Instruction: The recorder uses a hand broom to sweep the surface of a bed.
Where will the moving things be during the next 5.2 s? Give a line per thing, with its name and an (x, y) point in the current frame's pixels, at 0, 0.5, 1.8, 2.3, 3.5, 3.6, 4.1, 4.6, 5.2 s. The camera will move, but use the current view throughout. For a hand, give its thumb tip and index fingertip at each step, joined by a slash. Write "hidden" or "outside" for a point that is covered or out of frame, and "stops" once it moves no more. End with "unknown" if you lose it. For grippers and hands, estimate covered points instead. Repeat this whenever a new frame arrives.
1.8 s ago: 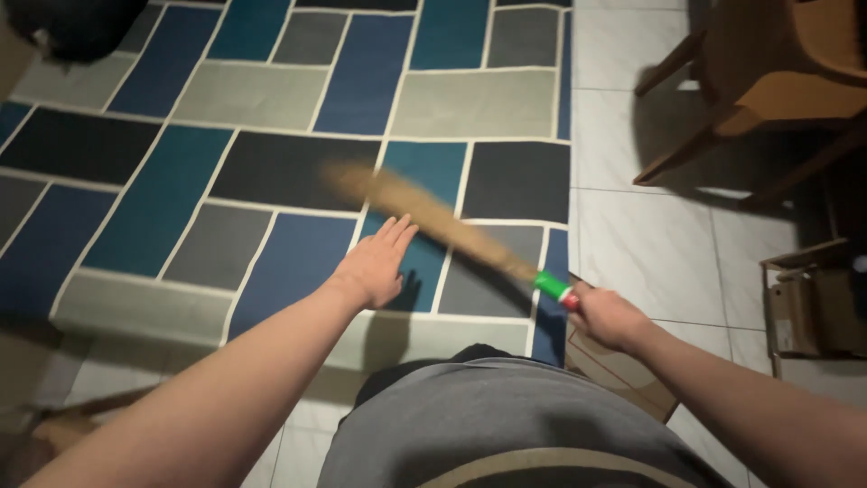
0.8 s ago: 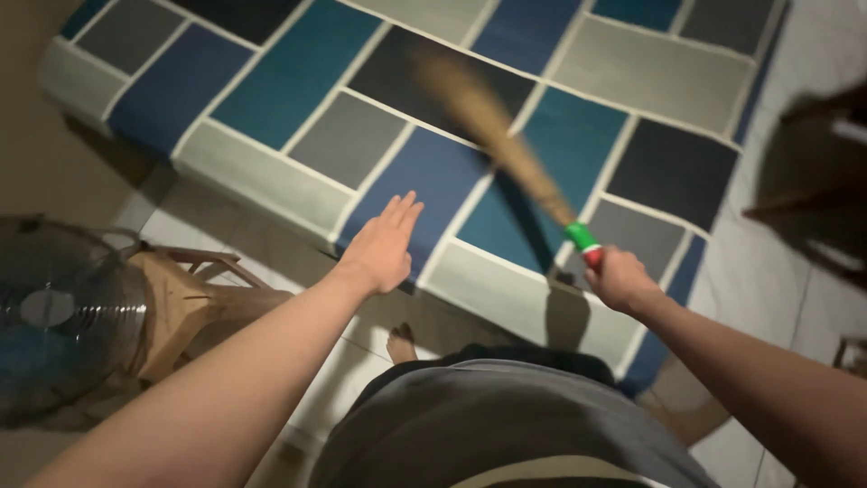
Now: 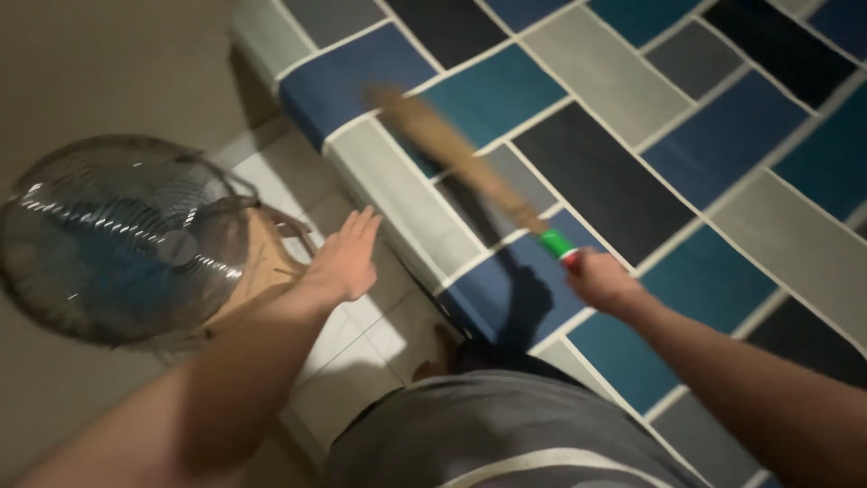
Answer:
straw hand broom with green and red handle: (477, 174) (628, 121) (435, 8) outside (511, 16) (570, 50) (754, 252) (557, 74) (500, 62)
left hand: (366, 267)/(373, 216) (350, 245)/(353, 209) (291, 96)/(306, 78) (267, 70)/(282, 57) (322, 72)/(327, 74) (337, 79)/(343, 82) (409, 92)/(416, 94) (395, 62)/(407, 69) (425, 30)/(434, 43)
right hand: (572, 278)/(579, 271) (590, 207)/(603, 214) (453, 111)/(468, 115) (475, 21)/(491, 18) (523, 118)/(538, 131) (554, 146)/(564, 164) (636, 265)/(639, 280) (529, 178)/(538, 185) (509, 176)/(525, 177)

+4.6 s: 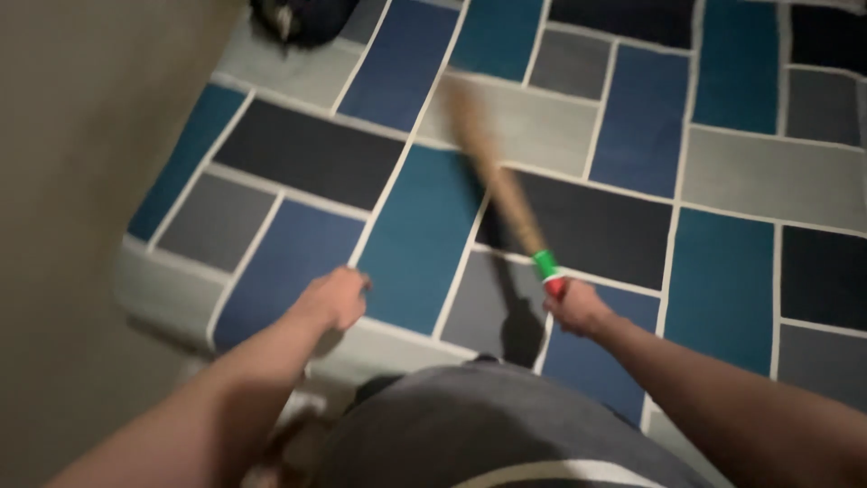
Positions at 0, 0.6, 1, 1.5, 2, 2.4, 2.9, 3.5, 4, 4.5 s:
straw hand broom with green and red handle: (501, 187) (441, 208) (735, 321) (614, 245) (728, 333) (686, 290) (592, 286) (713, 311) (590, 279) (813, 443)
left hand: (356, 298)/(367, 286) (356, 231)/(367, 230) (417, 254)/(430, 252) (473, 260)/(488, 253) (462, 266)/(486, 263) (461, 261)/(477, 258) (448, 260)/(476, 257) (455, 259)/(485, 239) (452, 266)/(475, 251) (476, 278)/(501, 263)
right hand: (545, 303)/(553, 299) (536, 328)/(549, 315) (648, 419)/(653, 444) (596, 378)/(614, 381) (689, 466)/(707, 480) (626, 407)/(635, 416) (622, 446)/(636, 447) (621, 396)/(622, 407) (607, 445)/(620, 442) outside

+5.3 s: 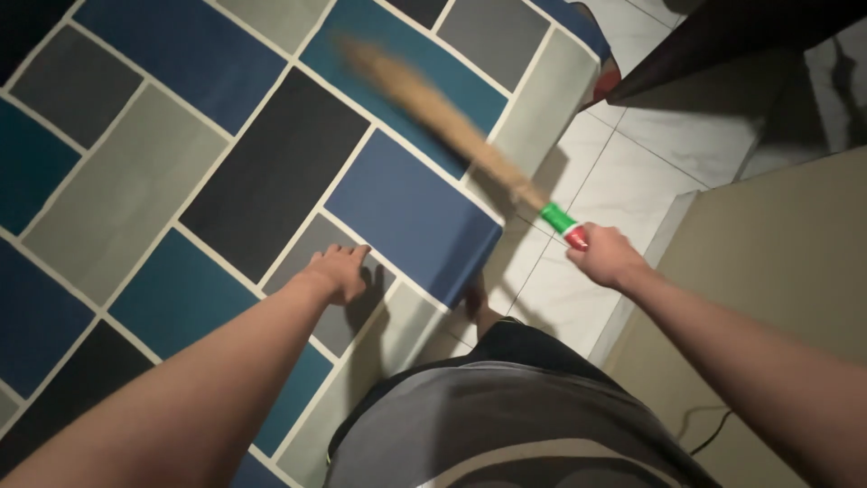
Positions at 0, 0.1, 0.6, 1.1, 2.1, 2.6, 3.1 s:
straw hand broom with green and red handle: (463, 140) (508, 116) (464, 133) (584, 63) (650, 74) (564, 75) (596, 33)
left hand: (359, 284)/(366, 249) (375, 279)/(382, 244) (452, 200)/(455, 165) (460, 179)/(463, 152) (461, 131)/(475, 110) (533, 100)/(533, 84) (585, 65)/(584, 60)
right hand: (569, 259)/(581, 248) (590, 242)/(601, 237) (584, 214)/(583, 206) (649, 181)/(652, 179) (662, 174)/(667, 182) (713, 121)/(708, 115) (739, 53)/(730, 46)

